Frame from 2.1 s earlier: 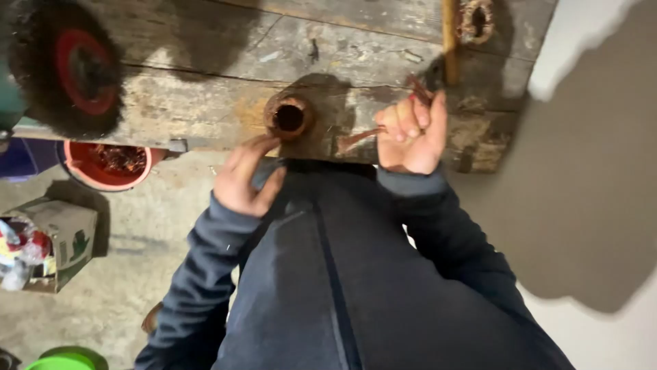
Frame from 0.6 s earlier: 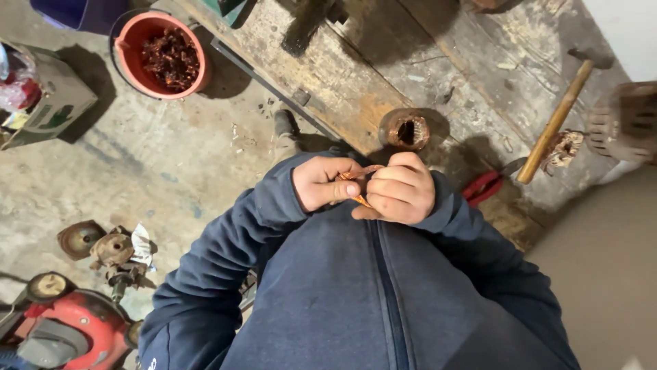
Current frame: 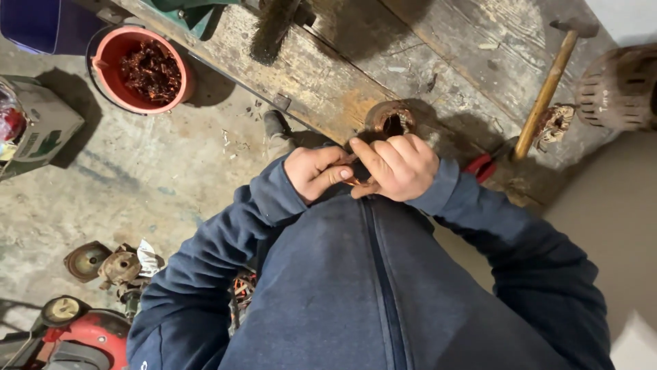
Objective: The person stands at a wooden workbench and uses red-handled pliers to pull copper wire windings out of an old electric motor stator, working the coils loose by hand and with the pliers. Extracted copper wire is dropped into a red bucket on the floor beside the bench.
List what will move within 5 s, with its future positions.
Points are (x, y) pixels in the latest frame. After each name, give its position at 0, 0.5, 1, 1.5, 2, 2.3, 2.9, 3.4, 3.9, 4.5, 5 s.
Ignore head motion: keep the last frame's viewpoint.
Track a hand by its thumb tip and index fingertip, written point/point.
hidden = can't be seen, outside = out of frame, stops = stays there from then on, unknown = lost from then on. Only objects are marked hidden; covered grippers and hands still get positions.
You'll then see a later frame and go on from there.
small motor stator with copper windings: (390, 121) (390, 121) (390, 121) (390, 121) (390, 121) (390, 121) (390, 121) (390, 121) (432, 139) (434, 138) (427, 139)
bundle of copper wire: (353, 180) (359, 190) (340, 176) (313, 156) (298, 163) (257, 120) hidden hidden hidden hidden hidden
left hand: (351, 174)/(353, 166) (349, 195)/(339, 185) (326, 183)/(326, 174) (296, 170)/(292, 159) (288, 172)/(290, 161) (250, 132)/(252, 125) (226, 127)/(225, 112) (383, 166)/(412, 110) (405, 164)/(436, 103) (404, 165)/(435, 103) (412, 164)/(431, 105)
right hand: (350, 190)/(357, 137) (354, 181)/(358, 175) (333, 190)/(346, 155) (305, 187)/(321, 129) (311, 153)/(309, 181) (314, 162)/(308, 135) (312, 169)/(314, 151) (410, 159)/(444, 115) (418, 157)/(435, 116) (429, 149)/(444, 118) (407, 159)/(420, 146)

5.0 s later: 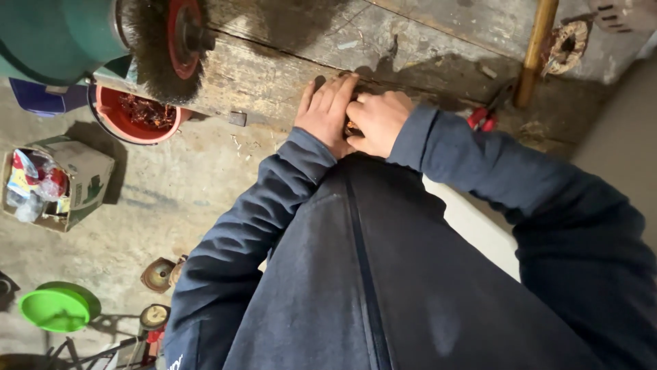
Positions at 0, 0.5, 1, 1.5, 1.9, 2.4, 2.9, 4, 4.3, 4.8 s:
red-handled pliers: (487, 114) (487, 114) (487, 114) (487, 114) (487, 114) (487, 114) (487, 114) (464, 161) (448, 148) (391, 147)
small motor stator with copper windings: (351, 116) (348, 118) (355, 114) (356, 113) (361, 107) (364, 112) (367, 115) (377, 115) (340, 47) (340, 47)
left hand: (361, 141)/(350, 74) (358, 136)/(353, 79) (362, 143)/(352, 77) (362, 123)/(360, 72) (374, 133)/(363, 73) (367, 132)/(365, 76) (377, 139)/(375, 77) (374, 144)/(384, 76) (350, 143)/(355, 83) (309, 154)/(313, 125)
right hand: (349, 140)/(360, 121) (349, 137)/(357, 123) (353, 147)/(359, 115) (347, 149)/(368, 136) (350, 132)/(360, 134) (372, 129)/(364, 127) (378, 115)/(375, 110) (455, 187)/(469, 138) (444, 175)/(471, 126) (372, 171)/(377, 149)

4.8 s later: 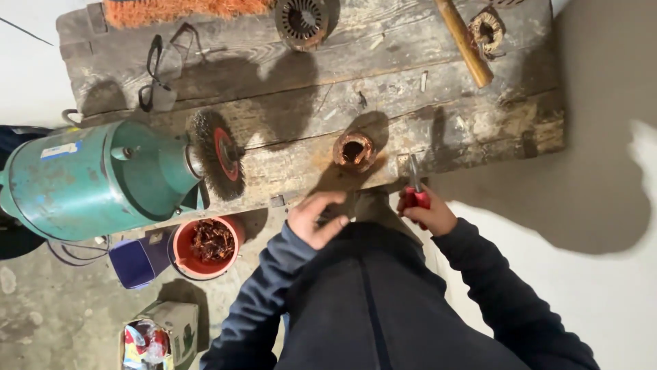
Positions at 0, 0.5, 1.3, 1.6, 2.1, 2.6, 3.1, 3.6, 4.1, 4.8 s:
red-handled pliers: (416, 188) (382, 170) (370, 162) (368, 163) (369, 176) (365, 195) (375, 197) (374, 200) (375, 208) (364, 210)
small motor stator with copper windings: (354, 152) (354, 152) (354, 152) (354, 152) (350, 145) (353, 165) (357, 167) (355, 172) (361, 178) (362, 175)
left hand: (343, 215)/(338, 194) (305, 193)/(303, 175) (305, 195)/(305, 178) (309, 176)/(307, 162) (365, 112)/(357, 109) (380, 140)/(371, 137) (386, 139)/(372, 137) (393, 145)/(372, 147) (396, 154)/(376, 155) (396, 148)/(374, 151)
right hand: (407, 213)/(403, 195) (387, 191)/(391, 163) (380, 186)/(376, 178) (377, 186)/(375, 179) (372, 204)/(367, 186) (361, 219)/(363, 205) (370, 215)/(370, 193) (369, 217)/(370, 196) (369, 220)/(372, 196) (366, 229)/(346, 226)

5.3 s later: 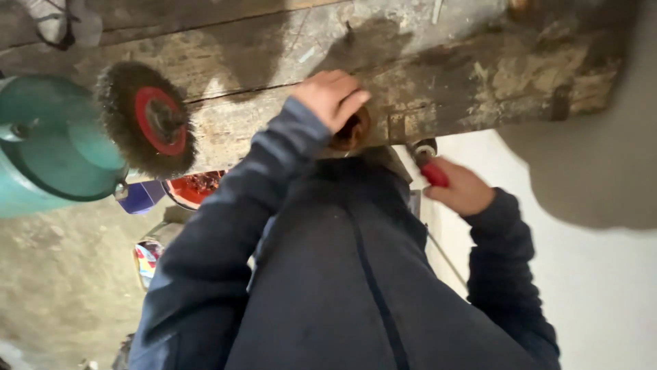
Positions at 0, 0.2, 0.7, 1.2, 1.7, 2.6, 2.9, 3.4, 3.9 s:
red-handled pliers: (427, 168) (450, 109) (355, 115) stops
small motor stator with copper windings: (349, 128) (341, 132) (315, 152) (313, 148) (304, 147) (280, 155) (275, 165) (263, 185) (263, 185)
bundle of copper wire: hidden hidden (312, 167) (310, 165) (305, 160) (328, 159) (303, 174) (292, 172) (308, 160)
left hand: (360, 100)/(351, 92) (317, 148)/(319, 107) (329, 174)/(292, 129) (328, 166)/(294, 128) (317, 160)/(292, 127) (304, 190)/(275, 146) (311, 188)/(279, 127) (286, 190)/(274, 179) (278, 205)/(265, 196)
right hand: (426, 190)/(422, 163) (447, 137)/(461, 101) (317, 179)/(318, 160) (314, 172)/(320, 163) (298, 177)/(318, 172) (363, 126)/(379, 157) (313, 138)/(335, 161) (311, 152)/(321, 172) (316, 116)/(322, 136)

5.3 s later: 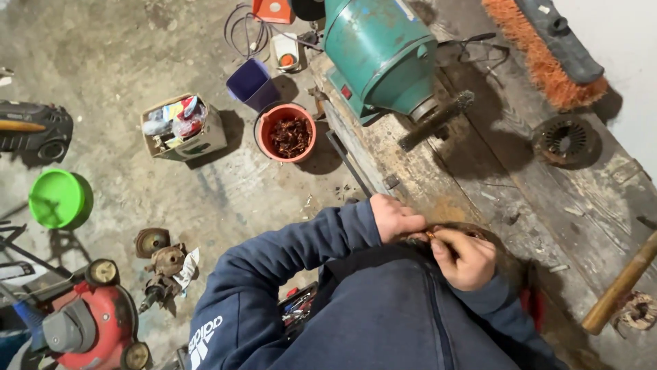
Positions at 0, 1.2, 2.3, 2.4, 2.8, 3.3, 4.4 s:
red-handled pliers: (532, 298) (532, 298) (532, 298) (488, 267) (482, 283) (480, 267) (463, 273)
small motor stator with copper windings: (467, 236) (467, 236) (467, 236) (467, 236) (489, 233) (499, 224) (464, 185)
bundle of copper wire: (424, 235) (424, 250) hidden hidden hidden hidden hidden
left hand: (418, 240)/(412, 228) (408, 246)/(410, 241) (362, 237)/(368, 230) (382, 228)/(383, 219) (403, 245)/(420, 204) (412, 243)/(434, 208) (404, 229)/(417, 190)
right hand: (434, 239)/(439, 229) (433, 244)/(430, 258) (452, 280)/(456, 276) (461, 281)/(469, 278) (454, 288)/(482, 279) (463, 271)/(488, 261) (422, 216)/(427, 208)

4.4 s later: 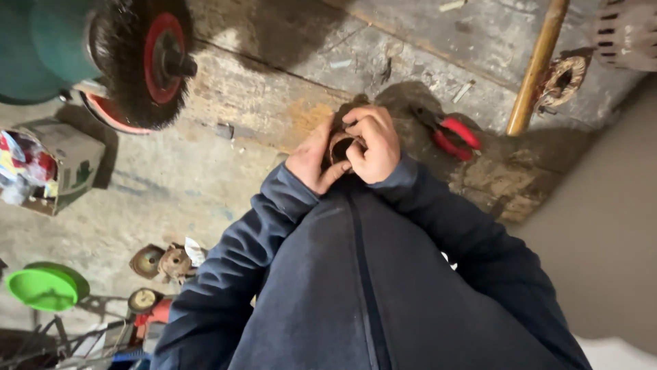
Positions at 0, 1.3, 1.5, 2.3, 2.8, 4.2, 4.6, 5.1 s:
small motor stator with copper windings: (344, 150) (364, 185) (360, 175) (385, 144) (393, 144) (384, 142) (376, 142) (372, 145)
left hand: (351, 167)/(330, 112) (340, 150)/(346, 135) (340, 151)/(344, 139) (350, 160)/(349, 145) (351, 163)/(352, 148) (348, 160)/(338, 138) (349, 159)/(350, 140) (345, 162)/(344, 148)
right hand: (356, 140)/(353, 132) (350, 161)/(358, 143) (348, 169)/(363, 144) (352, 168)/(370, 146) (354, 170)/(368, 152) (355, 163)/(358, 135) (358, 164)/(371, 131) (353, 165)/(370, 137)

